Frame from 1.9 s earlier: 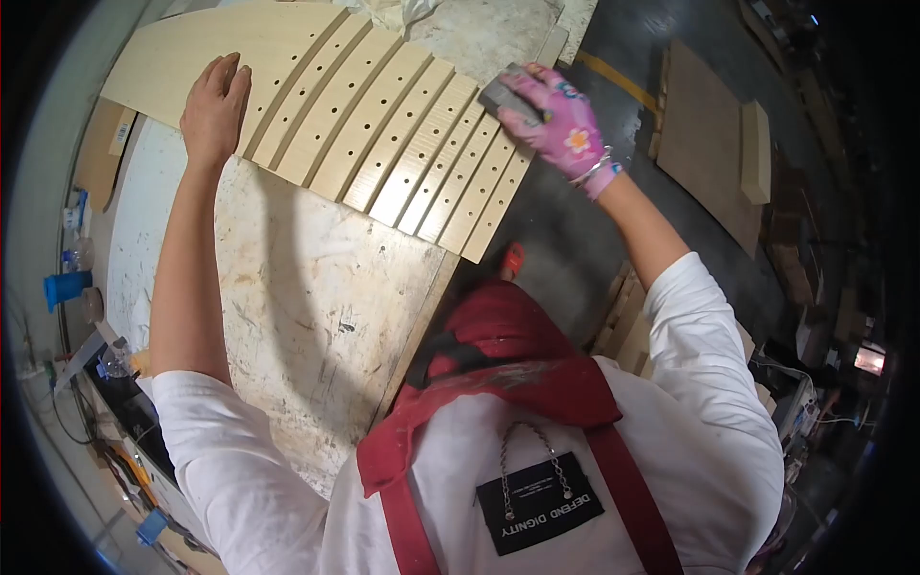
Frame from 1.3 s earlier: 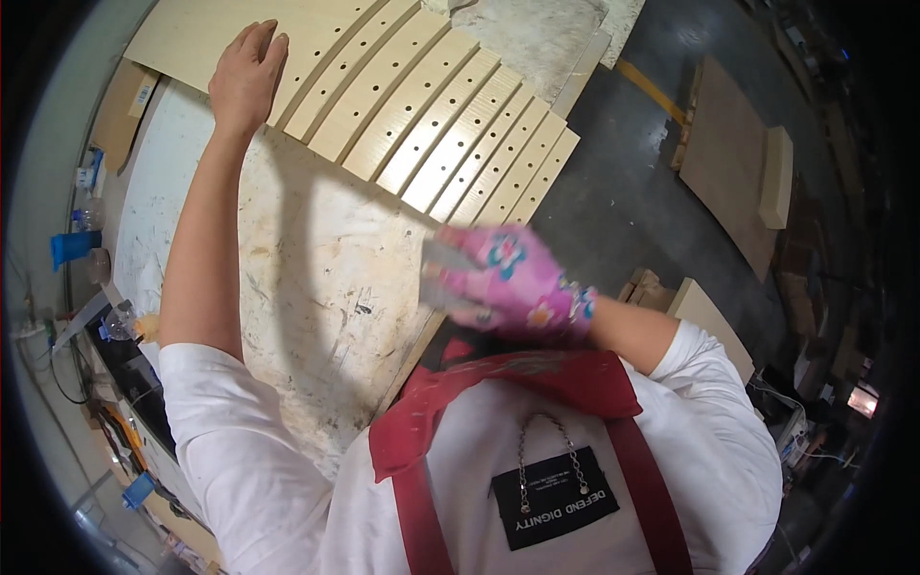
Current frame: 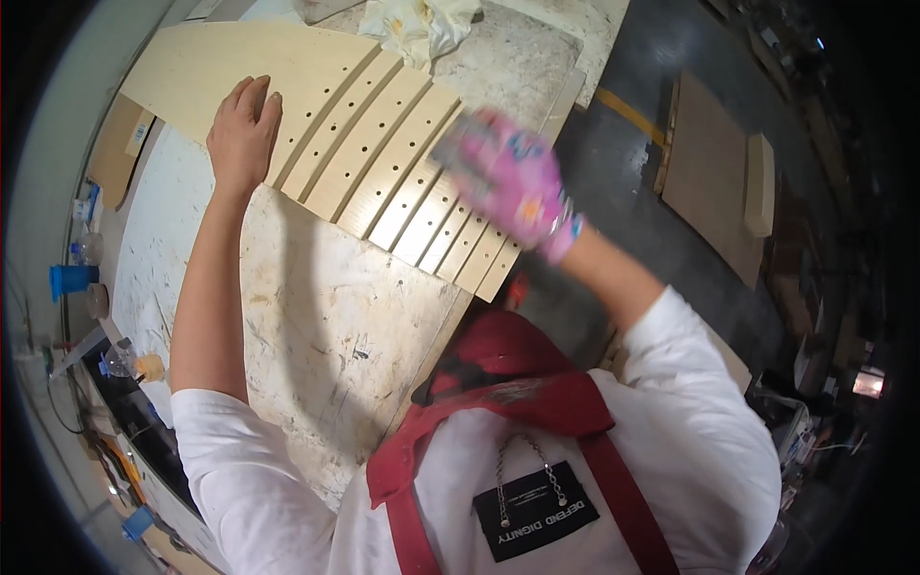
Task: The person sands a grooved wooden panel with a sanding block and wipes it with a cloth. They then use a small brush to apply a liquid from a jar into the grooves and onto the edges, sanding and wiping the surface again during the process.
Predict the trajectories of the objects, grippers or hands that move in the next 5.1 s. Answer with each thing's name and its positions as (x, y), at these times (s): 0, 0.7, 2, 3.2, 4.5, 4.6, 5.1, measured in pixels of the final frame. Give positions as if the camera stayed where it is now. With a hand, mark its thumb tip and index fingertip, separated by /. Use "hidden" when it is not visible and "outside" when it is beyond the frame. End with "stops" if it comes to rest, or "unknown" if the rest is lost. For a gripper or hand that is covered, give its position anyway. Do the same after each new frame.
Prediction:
gray sanding block: (454, 148) (448, 149) (360, 185) (353, 147) (420, 15) (372, 48) (387, 62)
right hand: (464, 177)/(448, 145) (461, 182)/(441, 152) (397, 181)/(374, 146) (356, 165)/(336, 136) (385, 42)/(382, 15) (355, 71)/(344, 45) (393, 78)/(393, 55)

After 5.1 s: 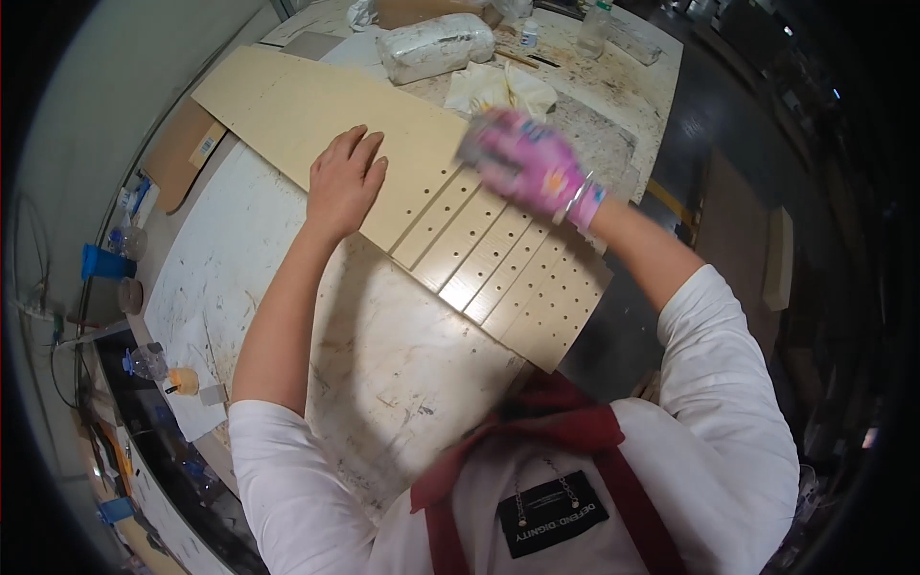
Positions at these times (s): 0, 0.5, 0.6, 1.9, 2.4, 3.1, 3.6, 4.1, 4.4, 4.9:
gray sanding block: (476, 144) (579, 84) (574, 87) (579, 92) stops
stained white cloth: (500, 92) (500, 92) (500, 92) (440, 193) (474, 197) (625, 183) (579, 180) (499, 283) (613, 215) (638, 255)
left hand: (381, 162)/(376, 135) (356, 160)/(345, 139) (348, 161)/(334, 142) (362, 152)/(352, 131) (365, 143)/(356, 121) (361, 142)/(351, 119) (359, 146)/(347, 125) (356, 145)/(345, 123) (353, 148)/(343, 125) (350, 135)/(341, 113)
right hand: (495, 169)/(493, 144) (574, 97)/(580, 75) (570, 101)/(571, 81) (451, 263)/(429, 225) (467, 265)/(450, 225) (618, 183)/(614, 168) (579, 196)/(577, 176) (520, 324)/(500, 301) (624, 230)/(616, 210) (649, 265)/(646, 248)

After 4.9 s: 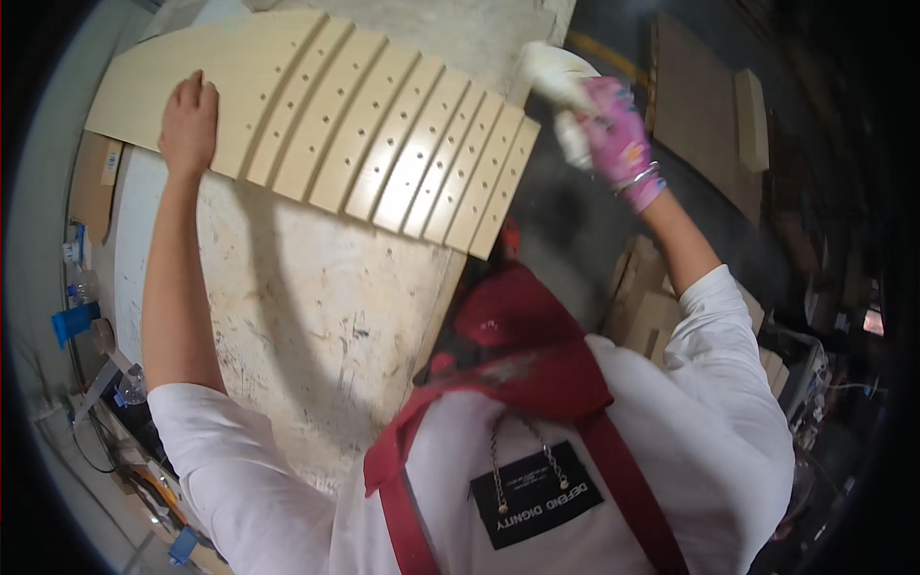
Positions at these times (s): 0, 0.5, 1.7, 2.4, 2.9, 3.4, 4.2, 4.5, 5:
stained white cloth: (561, 95) (515, 148) (428, 32) (290, 393) (431, 397) (493, 353) (403, 351) (297, 385) (238, 365)
left hand: (205, 87)/(196, 71) (202, 93)/(193, 77) (236, 107)/(242, 113) (444, 454)/(423, 420) (532, 390)/(508, 394) (467, 455)/(466, 411) (357, 367)/(344, 361) (249, 405)/(248, 411) (188, 373)/(189, 392)
right hand: (581, 106)/(572, 87) (506, 200)/(485, 167) outside (423, 403)/(402, 405) (479, 390)/(458, 399) (517, 376)/(516, 381) outside outside outside

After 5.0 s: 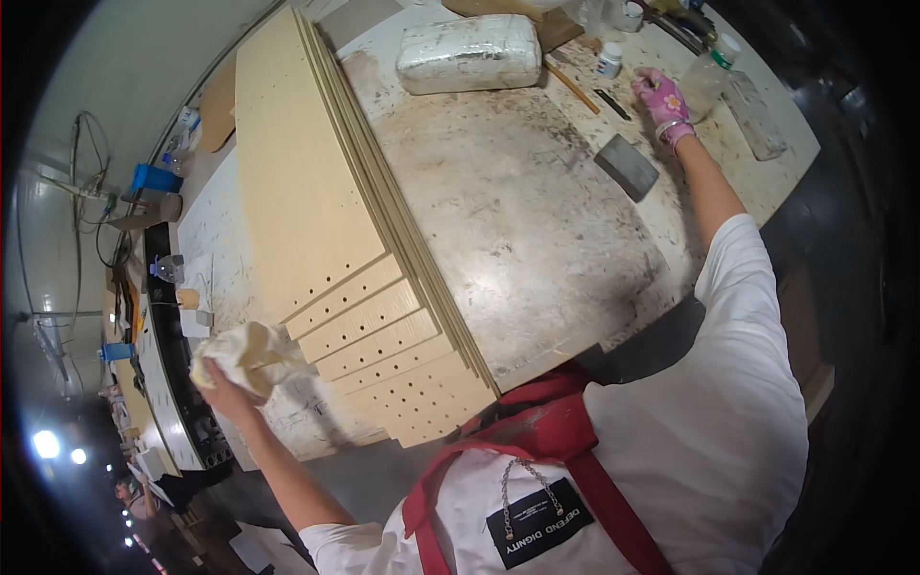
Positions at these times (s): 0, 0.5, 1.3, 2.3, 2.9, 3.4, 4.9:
stained white cloth: (241, 361) (203, 354) (452, 156) stops
small white jar of filler: (609, 62) (596, 53) (531, 177) (508, 327) (509, 340) (485, 383) (395, 454)
round white jar lid: (612, 50) (597, 44) (533, 168) (557, 205) stops
thin dark metal applicator blade: (612, 103) (612, 103) (612, 103) hidden (596, 84) (553, 259) (404, 456)
left hand: (205, 368)/(200, 367) (166, 360)/(162, 356) (516, 217)/(491, 153) (528, 350)/(504, 309) (551, 349)/(524, 313) (525, 380)/(499, 345) (437, 426)/(425, 406)
right hand: (619, 83)/(620, 73) (582, 64)/(588, 39) (512, 205)/(497, 155) (569, 124)/(572, 124) (608, 89)/(609, 87) (563, 223)/(539, 224) (448, 458)/(435, 448)

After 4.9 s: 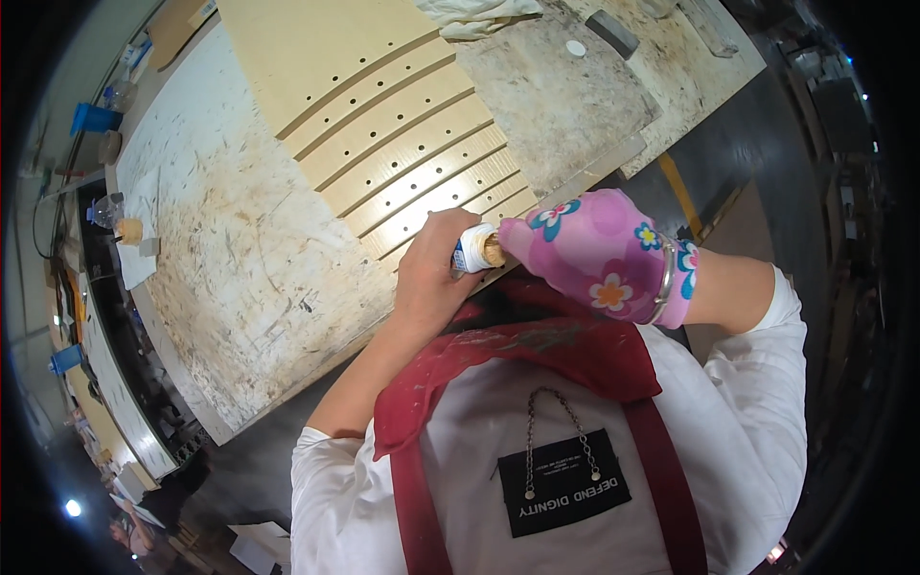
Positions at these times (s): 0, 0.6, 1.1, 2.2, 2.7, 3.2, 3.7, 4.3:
small white jar of filler: (477, 249) (470, 248) (439, 236) (385, 143) stops
thin dark metal applicator blade: (499, 239) (524, 232) (543, 187) (508, 140) (512, 142) (506, 134) (491, 105) (497, 108)
left hand: (482, 262)/(475, 222) (482, 266)/(468, 223) (463, 250)/(436, 206) (425, 151)/(381, 108) (422, 149)/(378, 106) (421, 151)/(378, 108) (414, 159)/(377, 108) (420, 153)/(380, 110)
right hand: (538, 258)/(521, 243) (545, 224)/(549, 234) (552, 188)/(535, 195) (519, 166)/(512, 135) (522, 166)/(518, 135) (517, 163)/(512, 133) (502, 127)/(495, 101) (505, 126)/(498, 105)

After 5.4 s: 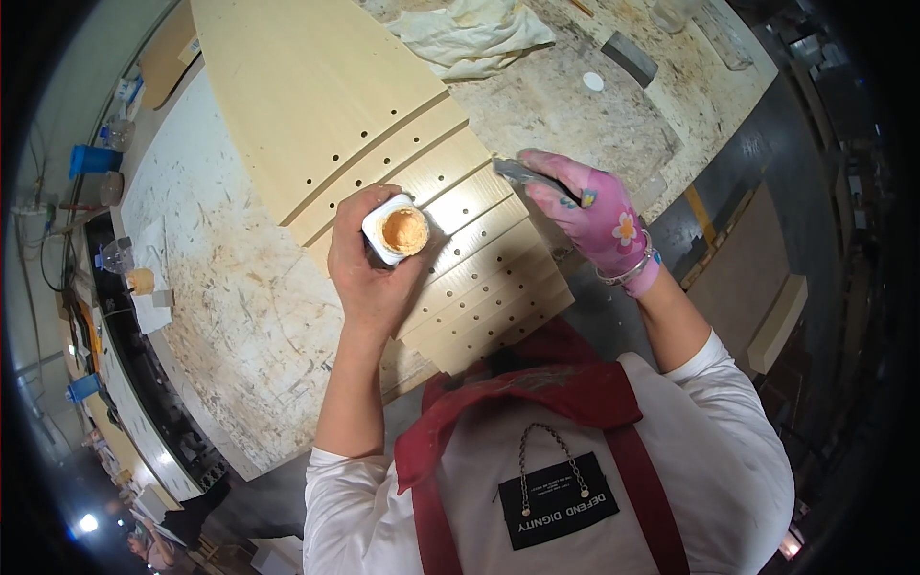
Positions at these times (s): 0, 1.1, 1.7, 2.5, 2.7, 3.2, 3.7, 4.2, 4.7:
small white jar of filler: (395, 231) (351, 313) (385, 292) stops
thin dark metal applicator blade: (529, 177) (562, 194) (588, 255) (574, 307) (575, 306) (568, 306) (571, 303) (584, 292) (578, 292)
left hand: (426, 236)/(384, 189) (393, 307)/(327, 277) (427, 287)/(369, 263) (413, 283)/(373, 260) stops
right hand: (533, 191)/(527, 164) (583, 206)/(570, 171) (605, 268)/(599, 229) (584, 313)/(585, 276) (587, 313)/(590, 274) (583, 310)/(582, 275) (583, 308)/(584, 276) (601, 299)/(600, 262) (598, 296)/(587, 263)

